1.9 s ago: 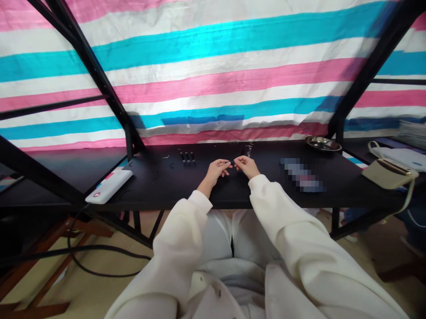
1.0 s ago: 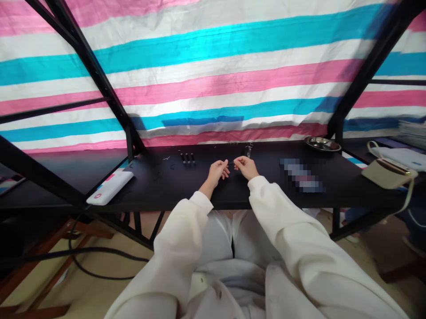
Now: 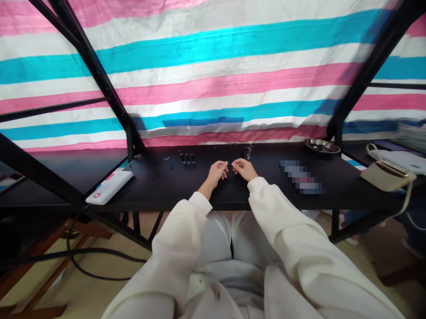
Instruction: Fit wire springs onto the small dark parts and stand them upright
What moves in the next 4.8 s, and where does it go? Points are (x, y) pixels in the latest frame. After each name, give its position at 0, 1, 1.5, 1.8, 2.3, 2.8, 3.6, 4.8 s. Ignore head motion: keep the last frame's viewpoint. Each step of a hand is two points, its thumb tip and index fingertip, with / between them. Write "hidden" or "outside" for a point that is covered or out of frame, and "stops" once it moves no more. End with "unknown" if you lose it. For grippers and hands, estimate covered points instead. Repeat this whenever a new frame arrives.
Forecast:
small dark part with metal tip: (230, 165) (229, 165) (229, 165) (229, 167) (247, 158) (246, 157) (248, 158) hidden
left hand: (229, 161)/(227, 166) (232, 165)/(227, 167) (231, 164)/(228, 166) (227, 160)/(229, 165) (225, 166)/(226, 171) (226, 168)/(226, 172) (226, 168)/(227, 172) (194, 159)/(191, 152)
right hand: (232, 164)/(234, 165) (231, 166)/(230, 165) (231, 167)/(230, 166) (228, 171)/(231, 171) (245, 159)/(245, 160) (242, 160)/(243, 160) (247, 160)/(248, 161) (237, 166)/(237, 168)

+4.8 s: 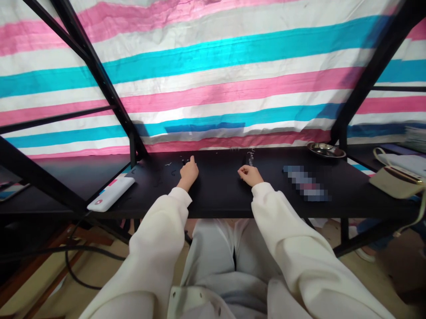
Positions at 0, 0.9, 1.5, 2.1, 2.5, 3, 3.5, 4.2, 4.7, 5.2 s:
small dark part with metal tip: (193, 163) (230, 172) (227, 171) (229, 175) (247, 166) (250, 167) (250, 167) hidden hidden hidden
small dark part with metal tip: (189, 165) (189, 165) (189, 165) (189, 165) (189, 165) (189, 165) (189, 165) (188, 164) (213, 167) (230, 172)
left hand: (196, 165)/(193, 158) (228, 172)/(227, 170) (223, 168)/(222, 169) (229, 172)/(229, 171) (225, 172)/(224, 172) (225, 174)/(225, 173) (225, 174)/(226, 175) (196, 168)/(185, 157) (211, 166)/(211, 164) (229, 169)/(228, 169)
right hand: (239, 172)/(239, 174) (233, 170)/(236, 170) (232, 175)/(234, 174) (231, 177)/(232, 178) (244, 167)/(246, 168) (247, 169)/(248, 168) (249, 169)/(252, 170) (238, 176)/(239, 178) (235, 172)/(234, 170) (235, 169)/(235, 169)

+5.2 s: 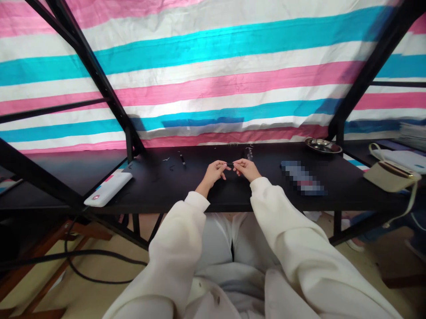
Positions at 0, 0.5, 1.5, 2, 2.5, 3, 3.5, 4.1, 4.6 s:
small dark part with metal tip: (229, 167) (228, 165) (224, 167) (229, 169) (246, 163) (248, 162) (251, 164) (251, 165) hidden
left hand: (228, 164)/(227, 165) (224, 162)/(224, 172) (217, 160)/(218, 163) (229, 165)/(228, 167) (225, 167)/(224, 168) (224, 168)/(224, 169) (224, 168)/(224, 169) (214, 164)/(214, 160) (190, 161)/(170, 154)
right hand: (234, 164)/(234, 164) (233, 165)/(233, 165) (229, 173)/(231, 173) (228, 174)/(230, 172) (240, 166)/(242, 167) (244, 165)/(244, 165) (249, 167)/(250, 167) (250, 169)/(253, 168) (255, 164)/(255, 166)

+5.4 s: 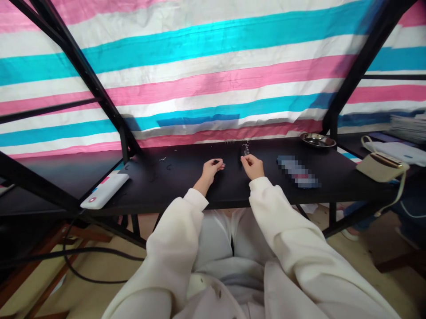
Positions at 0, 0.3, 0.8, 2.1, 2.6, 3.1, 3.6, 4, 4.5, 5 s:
small dark part with metal tip: (217, 162) (229, 164) (225, 165) (219, 165) (232, 167) (239, 166) (238, 166) (238, 164) (238, 163) (232, 162)
left hand: (223, 161)/(222, 160) (230, 164)/(229, 162) (229, 163)/(227, 162) (223, 167)/(223, 164) (236, 170)/(234, 169) (242, 167)/(240, 168) (243, 168)/(238, 166) (242, 168)/(238, 161) (240, 165)/(241, 162) (231, 159)/(230, 160)
right hand: (242, 157)/(243, 163) (232, 164)/(233, 163) (234, 161)/(235, 162) (248, 158)/(247, 157) (251, 162)/(250, 163) (248, 166)/(248, 167) (246, 167)/(250, 165) (246, 167)/(250, 166) (248, 167)/(248, 167) (244, 167)/(242, 168)

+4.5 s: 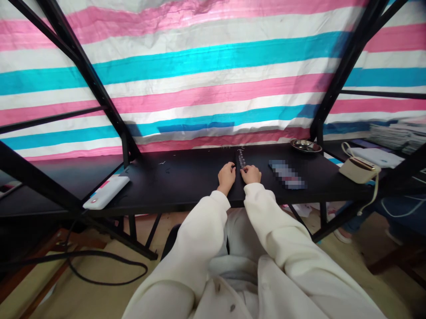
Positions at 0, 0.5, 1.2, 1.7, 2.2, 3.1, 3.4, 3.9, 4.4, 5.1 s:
small dark part with metal tip: (232, 167) (226, 165) (228, 163) (228, 163) (229, 165) (231, 167) (231, 167) (231, 166) (208, 160) (177, 162)
left hand: (234, 168)/(235, 165) (226, 163)/(226, 164) (227, 162)/(225, 163) (230, 163)/(229, 162) (230, 164)/(230, 170) (238, 167)/(236, 168) (236, 166)/(234, 168) (234, 166)/(232, 170) (209, 162)/(208, 162) (181, 166)/(179, 166)

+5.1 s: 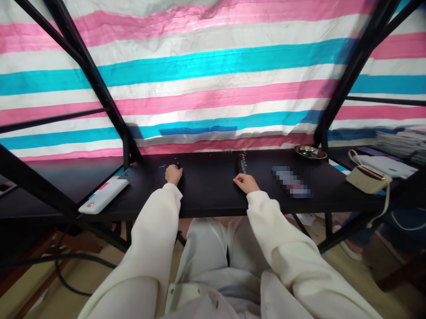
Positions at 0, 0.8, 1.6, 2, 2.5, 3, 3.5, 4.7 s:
small dark part with metal tip: hidden hidden (239, 166) (230, 171) (229, 169) (230, 170) (228, 169) (230, 173)
left hand: (182, 169)/(180, 169) (185, 172)/(181, 173) (237, 178)/(238, 166) (230, 172)/(229, 171) (227, 170)/(226, 170) (228, 170)/(227, 170) (224, 167)/(222, 167) (229, 172)/(227, 171)
right hand: (235, 180)/(235, 182) (245, 175)/(245, 178) (242, 174)/(246, 172) (244, 173)/(246, 173) (238, 176)/(238, 176) (238, 176)/(238, 175) (235, 174)/(235, 175) (232, 176)/(232, 173)

